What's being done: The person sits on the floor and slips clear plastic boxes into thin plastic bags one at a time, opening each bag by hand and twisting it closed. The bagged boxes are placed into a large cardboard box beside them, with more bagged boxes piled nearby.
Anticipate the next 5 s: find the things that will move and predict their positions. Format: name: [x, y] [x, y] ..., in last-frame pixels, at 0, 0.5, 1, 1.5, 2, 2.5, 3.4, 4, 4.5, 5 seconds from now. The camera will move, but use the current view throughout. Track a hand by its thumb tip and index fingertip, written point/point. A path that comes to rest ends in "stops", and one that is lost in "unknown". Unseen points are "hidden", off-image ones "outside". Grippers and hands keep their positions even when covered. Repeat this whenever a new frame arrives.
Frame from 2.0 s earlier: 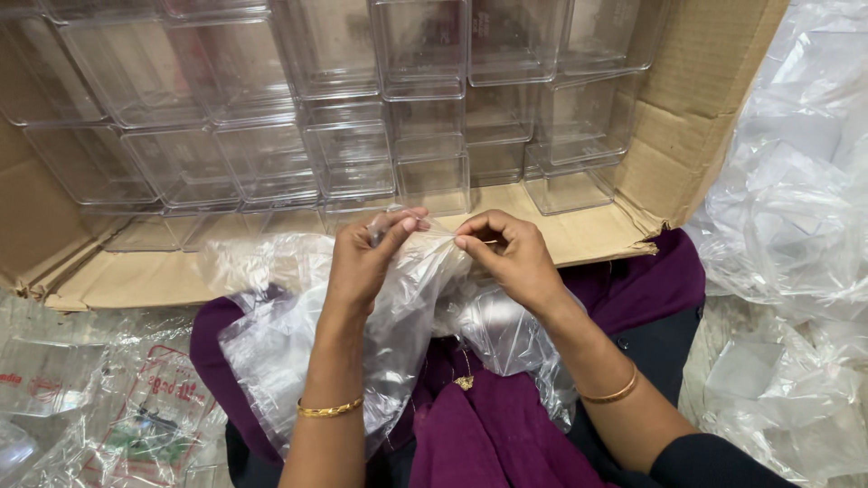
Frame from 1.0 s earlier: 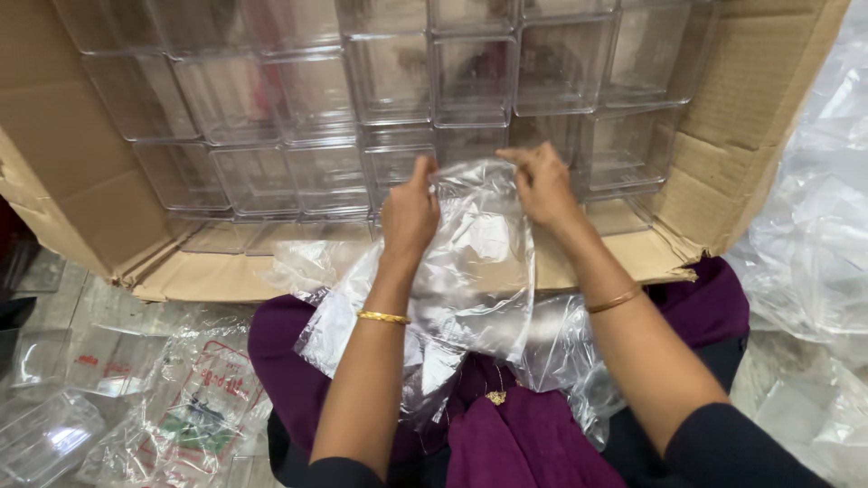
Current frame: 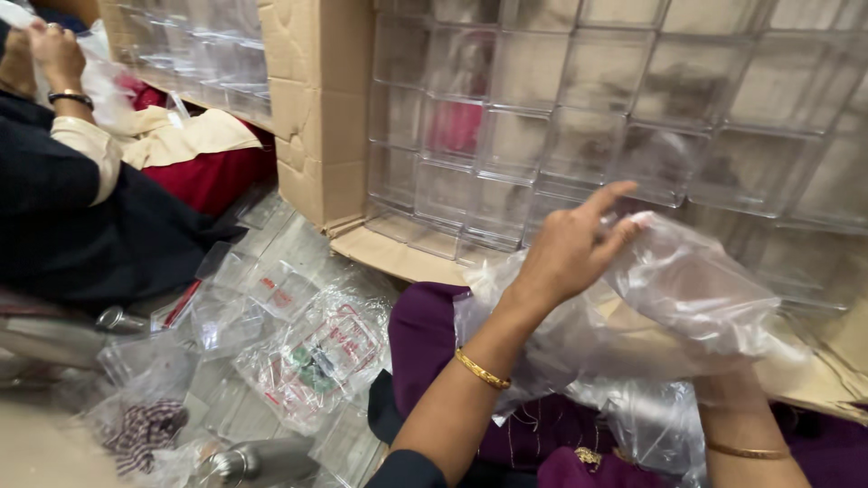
thin clear plastic bag: [685, 291] [694, 377] outside outside outside outside outside outside hidden hidden
clear plastic box: [694, 298] [712, 418] outside outside outside outside outside outside hidden hidden
thin clear plastic bag: hidden hidden [577, 353] [627, 386] outside outside outside outside [736, 396] [588, 364]
left hand: [636, 220]/[627, 196] [659, 239]/[632, 244] [649, 274]/[660, 243] [719, 295]/[732, 299] outside outside outside outside [828, 278]/[813, 294] [544, 237]/[560, 246]
right hand: [698, 243]/[658, 229] [729, 279]/[664, 275] outside outside outside outside outside outside outside [658, 273]/[668, 252]

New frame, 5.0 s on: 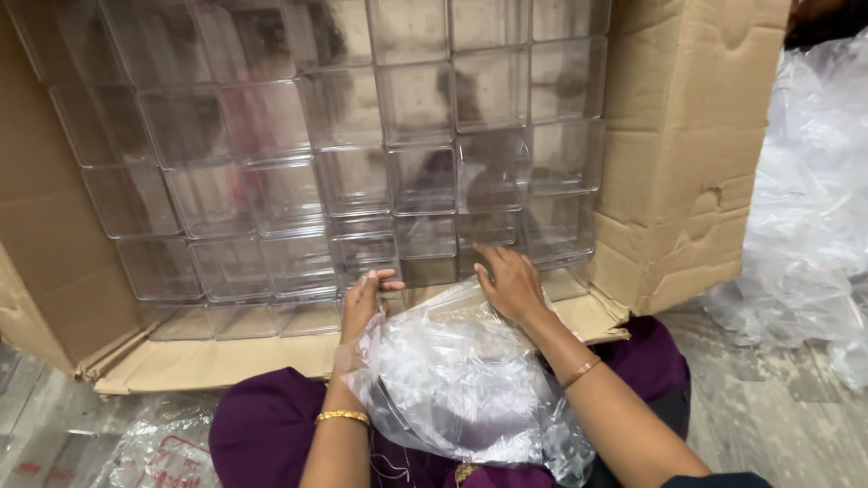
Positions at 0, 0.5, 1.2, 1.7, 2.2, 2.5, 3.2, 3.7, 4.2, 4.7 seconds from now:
thin clear plastic bag: [454, 373] [466, 367] [416, 377] [389, 415] [383, 420] [390, 385] [426, 366] [438, 338] [455, 348] [471, 347]
clear plastic box: [491, 169] [514, 183] [507, 262] [503, 282] [469, 292] [444, 278] [445, 289] [445, 289] [452, 297] [477, 298]
left hand: [373, 270]/[393, 271] [373, 269]/[394, 274] [347, 257]/[371, 261] [390, 281]/[400, 296] [442, 310]/[428, 286] [411, 264]/[404, 256] [424, 256]/[431, 269] [412, 269]/[403, 273] [407, 260]/[408, 251] [442, 264]/[448, 257]
right hand: [478, 268]/[479, 246] [499, 187]/[528, 118] [484, 246]/[497, 210] [487, 311]/[483, 260] [476, 285]/[484, 265] [464, 270]/[468, 239] [462, 261]/[457, 258] [492, 242]/[489, 239] [493, 268]/[482, 248] [513, 252]/[498, 236]

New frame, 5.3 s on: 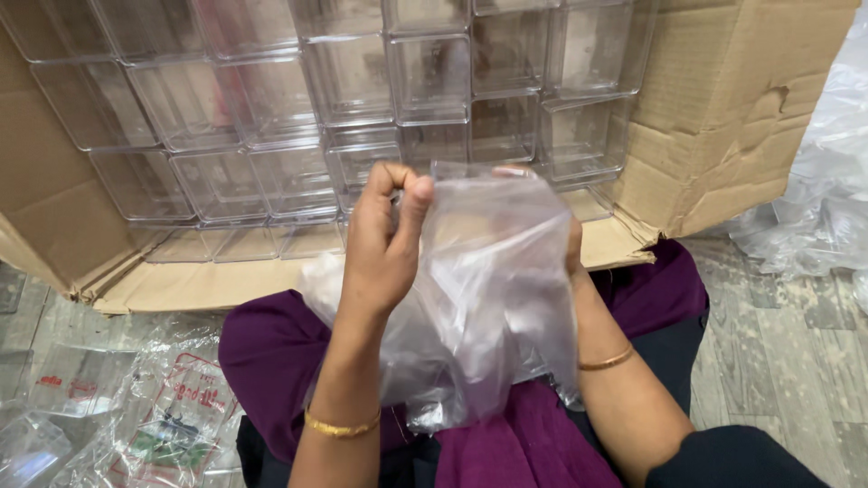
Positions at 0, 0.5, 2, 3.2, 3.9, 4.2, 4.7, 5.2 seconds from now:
thin clear plastic bag: [491, 291] [462, 313] [537, 112] stops
clear plastic box: [499, 244] [470, 357] [506, 184] [506, 184] hidden hidden hidden hidden
thin clear plastic bag: hidden hidden [418, 294] [413, 223] [488, 256] [513, 188] [514, 215] [514, 215]
clear plastic box: hidden hidden [412, 225] [404, 179] [493, 277] [508, 212] [510, 223] [510, 223]
thin clear plastic bag: hidden hidden hidden hidden [367, 273] [375, 251] [416, 234] [449, 254]
left hand: [425, 176]/[419, 186] [427, 148]/[415, 162] [359, 186]/[379, 204] [342, 143]/[356, 157] [419, 148]/[412, 152] [391, 114]/[404, 107] [375, 68]/[396, 47] [408, 125]/[412, 107]
right hand: [535, 196]/[495, 178] [492, 260]/[443, 252] [419, 181]/[418, 191] [443, 135]/[416, 122] [476, 174]/[459, 177] [513, 160]/[515, 149] [424, 164]/[421, 163] [470, 133]/[458, 127]

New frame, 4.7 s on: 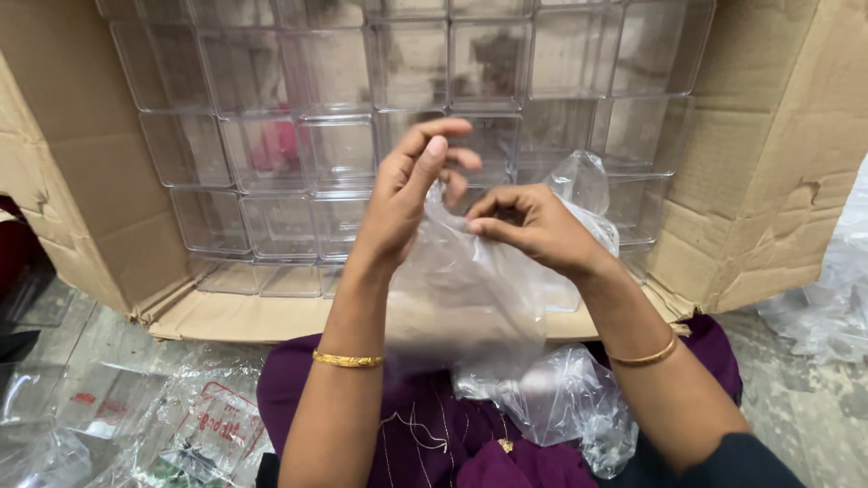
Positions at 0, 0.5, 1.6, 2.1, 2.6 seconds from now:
thin clear plastic bag: [461, 291] [485, 311] [488, 88] [474, 75] [484, 147]
clear plastic box: hidden hidden outside outside [482, 93]
left hand: [444, 145]/[461, 127] [458, 189]/[461, 172] outside outside [436, 52]/[443, 59]
right hand: [473, 226]/[468, 224] [514, 200]/[503, 193] outside outside [532, 62]/[534, 62]

